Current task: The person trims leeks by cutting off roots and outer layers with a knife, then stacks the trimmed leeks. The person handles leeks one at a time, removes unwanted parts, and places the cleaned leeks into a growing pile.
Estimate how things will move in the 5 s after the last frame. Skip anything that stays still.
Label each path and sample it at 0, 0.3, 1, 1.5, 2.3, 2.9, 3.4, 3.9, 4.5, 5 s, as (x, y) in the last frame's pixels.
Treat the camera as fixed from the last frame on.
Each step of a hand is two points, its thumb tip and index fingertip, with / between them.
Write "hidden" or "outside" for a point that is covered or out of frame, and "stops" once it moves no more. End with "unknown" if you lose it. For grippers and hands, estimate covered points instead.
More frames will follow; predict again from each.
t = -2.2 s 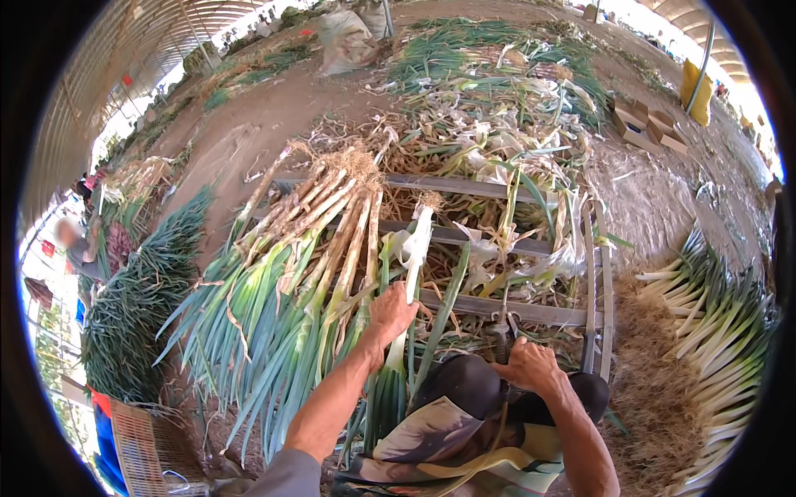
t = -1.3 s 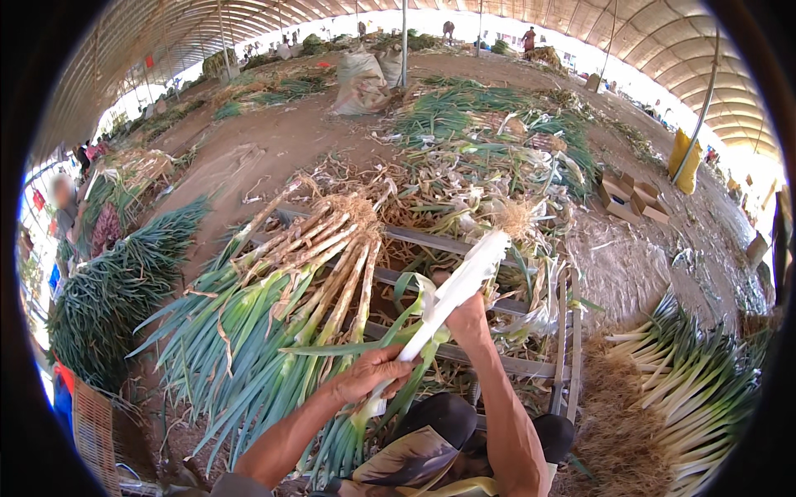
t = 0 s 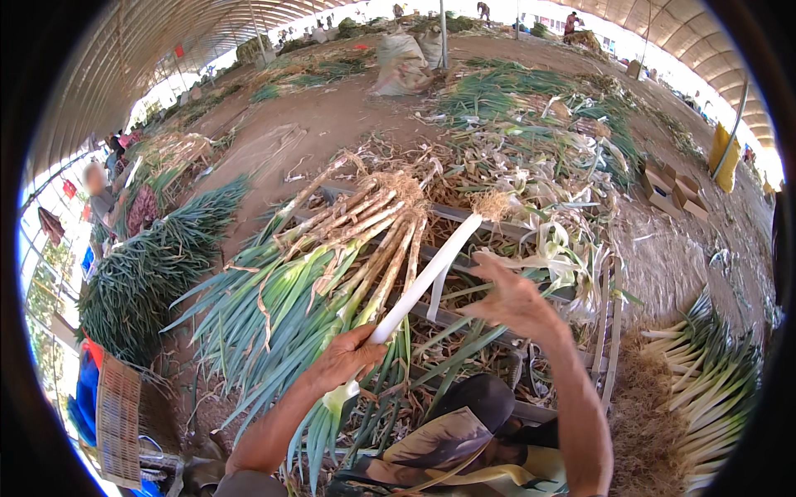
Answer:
leek: (392, 321) (398, 320) (395, 281) (422, 291) (418, 298) (426, 260) (556, 353) hidden hidden hidden
left hand: (386, 347)/(386, 345) (388, 353)/(388, 347) (414, 266)/(418, 261) (454, 265)/(456, 258) (458, 249)/(458, 249) (444, 250)/(441, 259) (473, 393)/(486, 371) (404, 282)/(416, 243) (378, 342)/(377, 315) (414, 359)/(406, 339)
right hand: (482, 298)/(476, 257) (524, 258)/(515, 259) (401, 360)/(409, 315) (451, 336)/(467, 305) (397, 367)/(399, 376) (544, 276)/(578, 251) (590, 346)/(597, 348) unknown

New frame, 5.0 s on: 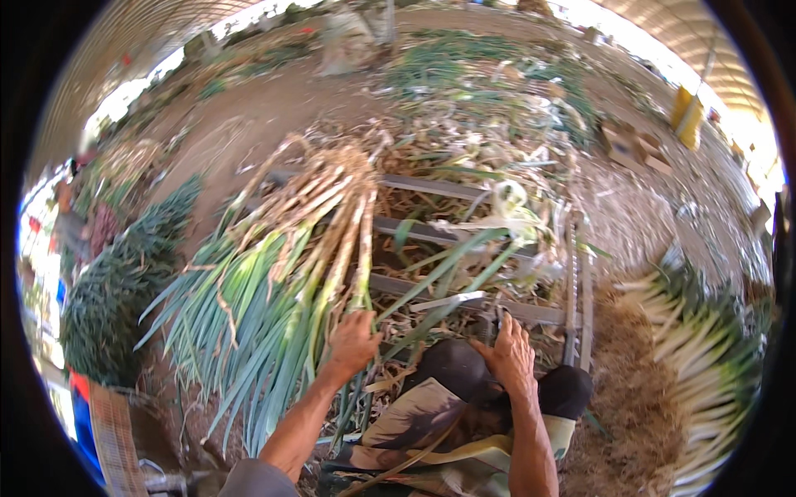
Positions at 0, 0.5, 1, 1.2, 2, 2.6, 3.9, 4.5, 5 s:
air blow gun with hose: (491, 326) (495, 322) (436, 321) (417, 334) (401, 337) (396, 321) (423, 314) (381, 338) (371, 335)
leek: (362, 280) (362, 280) (362, 280) (362, 280) (372, 299) (376, 295) (365, 282) (407, 304) (407, 304)
left hand: (381, 334)/(372, 314) (430, 320)/(423, 308) (368, 296)/(354, 292) (370, 309)/(358, 302) (386, 320)/(369, 310) (385, 320)/(371, 313) (378, 303)/(369, 309) (333, 303)/(323, 293) (343, 266)/(340, 263)
right hand: (476, 344)/(509, 314) (485, 350)/(508, 321) (439, 345)/(459, 331) (423, 358)/(444, 340) (410, 356)/(431, 337) (407, 338)/(425, 320) (433, 343)/(450, 316) (396, 363)/(409, 337) (382, 359)/(397, 336)

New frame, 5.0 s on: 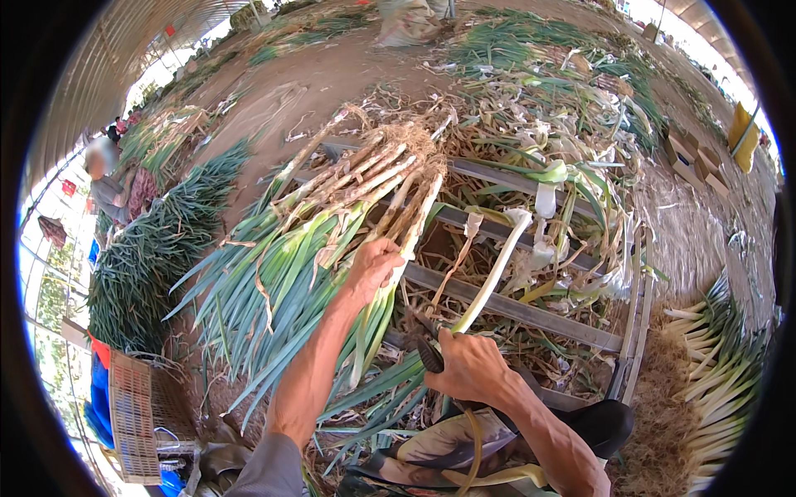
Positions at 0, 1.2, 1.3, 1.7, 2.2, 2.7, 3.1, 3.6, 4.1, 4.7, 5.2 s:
air blow gun with hose: (427, 348) (447, 305) (453, 320) (456, 349) (442, 360) (451, 301) (457, 256) (454, 344) (441, 359) (433, 361) (433, 340)
leek: (396, 267) (400, 286) (412, 286) (411, 296) (410, 295) (415, 288) (420, 288) (402, 283) (398, 287) (401, 292) (404, 291)
left hand: (403, 261)/(400, 256) (403, 302)/(389, 284) (410, 304)/(405, 292) (397, 309)/(399, 296) (405, 311)/(396, 290) (409, 311)/(399, 294) (414, 313)/(404, 302) (392, 302)/(388, 286) (389, 302)/(384, 288) (399, 311)/(386, 292) (405, 313)/(390, 295)
right hand: (434, 374)/(453, 349) (452, 333)/(474, 319) (458, 349)/(480, 334) (463, 376)/(483, 359) (450, 389)/(473, 372) (451, 325)/(474, 314) (455, 279)/(475, 275) (459, 374)/(477, 360) (446, 386)/(469, 368) (436, 388)/(462, 368) (441, 365)/(460, 356)

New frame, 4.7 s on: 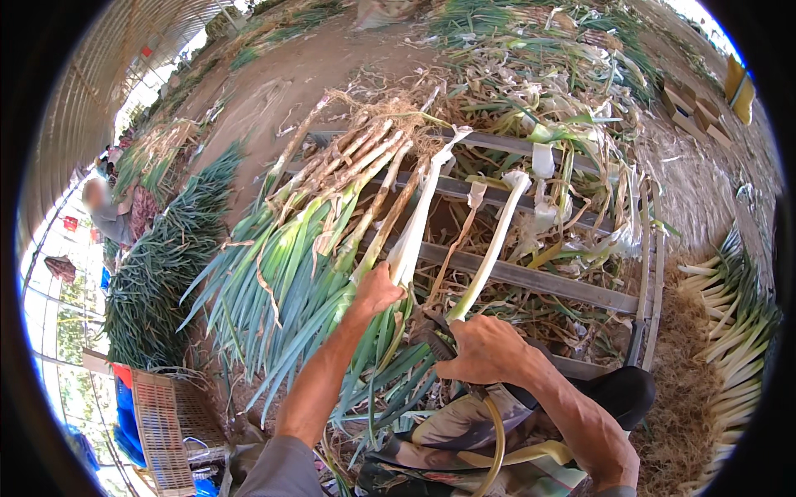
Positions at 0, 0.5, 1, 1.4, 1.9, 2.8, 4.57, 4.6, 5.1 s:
air blow gun with hose: (437, 339) (435, 316) (438, 277) (446, 235) (470, 290) (398, 341) (415, 311) (411, 311) (389, 326)
leek: (400, 271) (407, 268) (411, 260) (413, 243) (408, 278) (393, 263) stops
leek: (366, 265) (366, 265) (366, 265) (366, 265) (366, 265) (370, 283) (388, 261) stops
leek: hidden hidden hidden hidden (346, 248) (346, 248) (346, 248) (344, 251) (357, 269)
left hand: (403, 291)/(388, 273) (409, 292)/(392, 275) (411, 287)/(394, 279) (408, 276)/(403, 266) (428, 306)/(413, 286) (367, 308)/(362, 291) (367, 279)/(355, 265) (359, 273)/(346, 260) (367, 297)/(353, 274)
right hand: (442, 368)/(468, 344) (445, 343)/(465, 332) (443, 304)/(465, 290) (447, 267)/(467, 255) (474, 319)/(497, 303) (412, 370)/(435, 343) (432, 336)/(452, 314) (428, 338)/(447, 316) (406, 353)/(424, 330)

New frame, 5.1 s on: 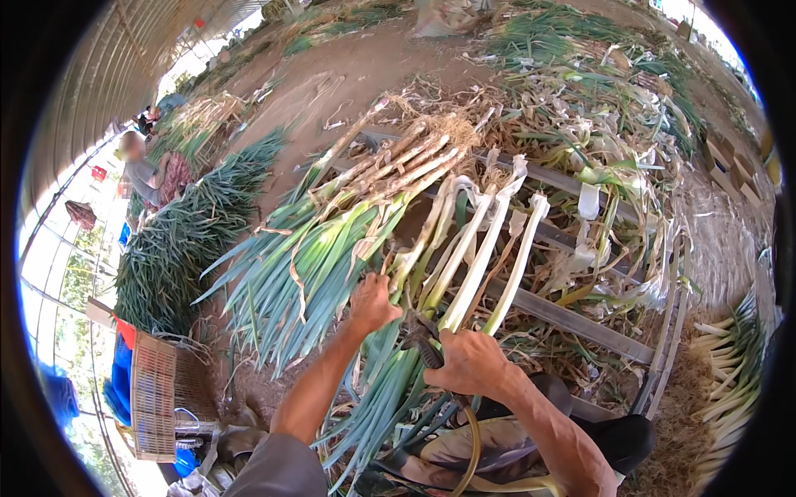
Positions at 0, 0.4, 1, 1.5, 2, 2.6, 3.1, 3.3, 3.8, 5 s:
air blow gun with hose: (425, 344) (431, 322) (441, 271) (440, 328) (521, 330) (558, 344) (583, 353) stops
leek: (397, 281) (402, 285) (408, 277) (391, 282) (372, 255) (423, 233) (477, 279) (461, 271) (401, 253) (405, 353)
left hand: (396, 307)/(386, 282) (404, 303)/(393, 287) (401, 299)/(396, 281) (393, 295)/(386, 295) (387, 263)/(381, 245) (439, 230)/(432, 195) (479, 263)/(467, 250) (458, 252)/(451, 246) (409, 250)/(408, 253) (408, 285)/(446, 289)
right hand: (433, 372)/(453, 351) (441, 345)/(460, 336) (445, 295)/(463, 286) (450, 359)/(469, 339) (517, 368)/(530, 342) (518, 351)/(543, 334) (453, 314)/(460, 320) (417, 348)/(422, 355) (551, 302)/(564, 291) (410, 341)/(407, 311)

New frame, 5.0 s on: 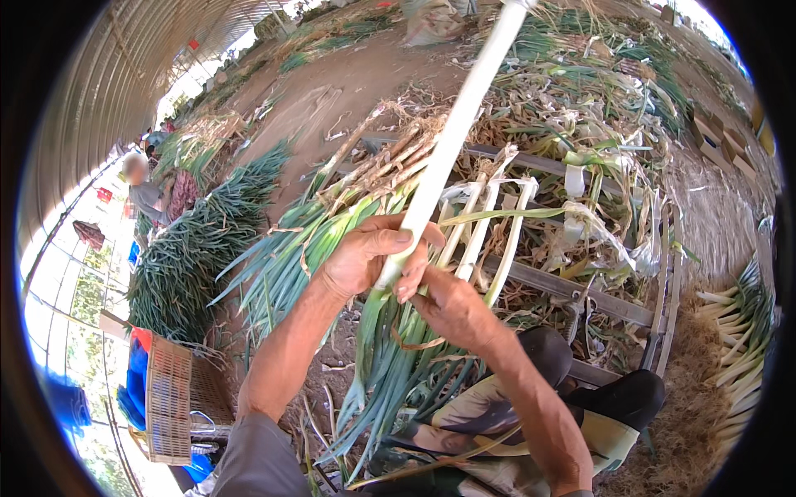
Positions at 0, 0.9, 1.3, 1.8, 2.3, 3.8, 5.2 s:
leek: (494, 291) (494, 291) (502, 254) (539, 226) (548, 233) (400, 311) (366, 279)
leek: (466, 265) (466, 265) (475, 239) (497, 202) (590, 214) (444, 323) (433, 321)
leek: (445, 252) (445, 252) (449, 253) (455, 240) (499, 232) (420, 313) (407, 295)
leek: (400, 252) (449, 269) (460, 277) (439, 251) (493, 234) (408, 318) (396, 292)
left hand: (405, 231)/(439, 242) (448, 287)/(437, 272) (468, 294)/(457, 272) (460, 276)/(461, 267) (499, 300)/(503, 275) (388, 376)/(394, 352) (375, 349)/(411, 317)
right hand: (414, 300)/(410, 271) (520, 285)/(526, 287) (494, 290)/(498, 291) (509, 266)/(502, 273) (488, 269)/(487, 269) (676, 205)/(679, 199) (652, 214)/(626, 210)

